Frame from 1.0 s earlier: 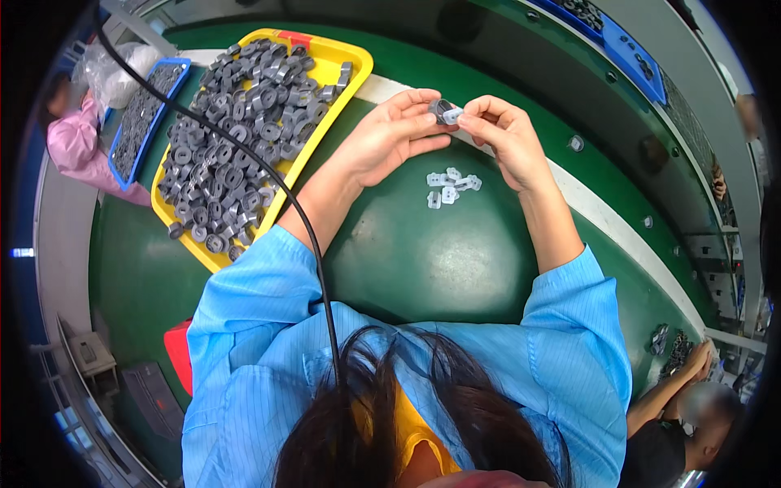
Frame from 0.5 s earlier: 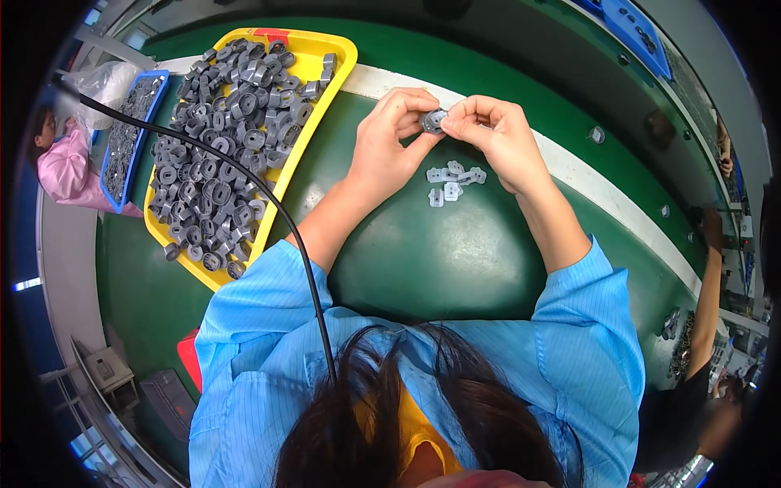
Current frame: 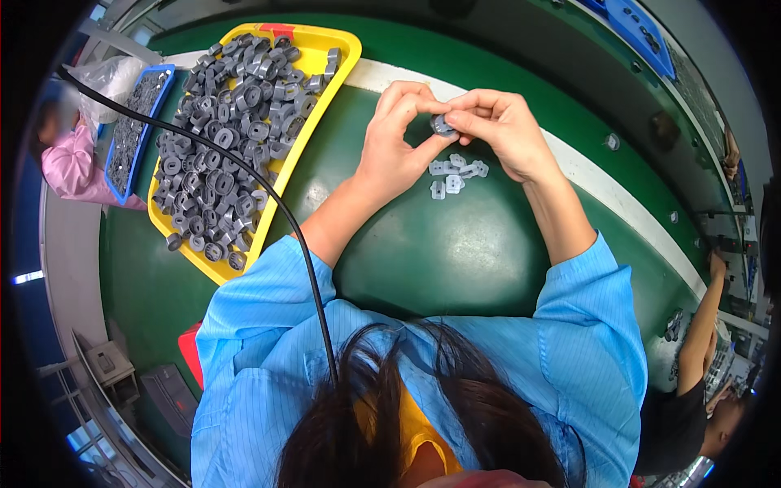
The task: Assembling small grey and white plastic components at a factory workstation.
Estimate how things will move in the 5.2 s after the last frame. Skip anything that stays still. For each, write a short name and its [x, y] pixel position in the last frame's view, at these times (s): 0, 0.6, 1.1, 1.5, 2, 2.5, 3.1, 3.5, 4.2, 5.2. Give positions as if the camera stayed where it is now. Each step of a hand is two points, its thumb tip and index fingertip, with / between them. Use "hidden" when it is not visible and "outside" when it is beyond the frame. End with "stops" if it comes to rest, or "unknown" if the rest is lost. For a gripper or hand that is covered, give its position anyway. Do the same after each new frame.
grey plastic housing: [442, 124] [461, 122] [530, 84] [580, 118] stops
grey plastic housing: [332, 61] [332, 61] [356, 58] [378, 56] [450, 128] [455, 118] [452, 139] [457, 128] [536, 93] [569, 118]
grey plastic housing: hidden hidden hidden [363, 72] [429, 131] [435, 130] hidden hidden [429, 101] [435, 114]
small white plastic insert: [480, 168] [480, 168] [480, 168] [480, 168] [491, 147] [457, 119] hidden hidden hidden hidden
small white plastic insert: hidden hidden hidden hidden hidden hidden hidden hidden [464, 168] [440, 111]
left hand: [449, 134]/[443, 109] [457, 136]/[453, 112] [354, 50]/[329, 41] [396, 66]/[386, 42] [441, 101]/[457, 110] [460, 134]/[455, 106] [439, 141]/[451, 115] [428, 132]/[441, 99] [412, 92]/[426, 81] [445, 126]/[436, 98]
right hand: [448, 113]/[442, 110] [455, 124]/[454, 113] [524, 85]/[530, 77] [494, 159]/[490, 140] [500, 150]/[491, 133] [459, 119]/[464, 119] [445, 130]/[445, 124] [452, 132]/[454, 119] [530, 87]/[536, 76] [450, 108]/[453, 110]

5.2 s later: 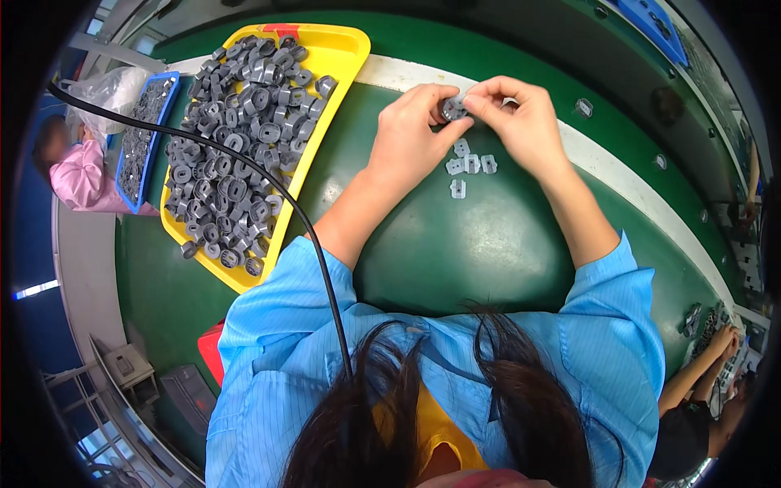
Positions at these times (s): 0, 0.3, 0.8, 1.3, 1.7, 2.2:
grey plastic housing: [453, 109] [452, 109] [468, 130] [476, 126] [526, 80] [561, 85]
small white plastic insert: [456, 105] [457, 109] [470, 130] [479, 125] [527, 79] [561, 85]
grey plastic housing: [326, 85] [326, 85] [326, 85] [326, 85] [324, 74] [321, 60]
left hand: [462, 120]/[452, 92] [460, 121]/[458, 91] [474, 145]/[480, 115] [486, 144]/[489, 110] [346, 85]/[359, 52] [331, 74]/[325, 46]
right hand: [466, 101]/[469, 103] [463, 109]/[471, 101] [477, 125]/[471, 121] [488, 124]/[472, 106] [530, 83]/[530, 70] [493, 131]/[490, 120]

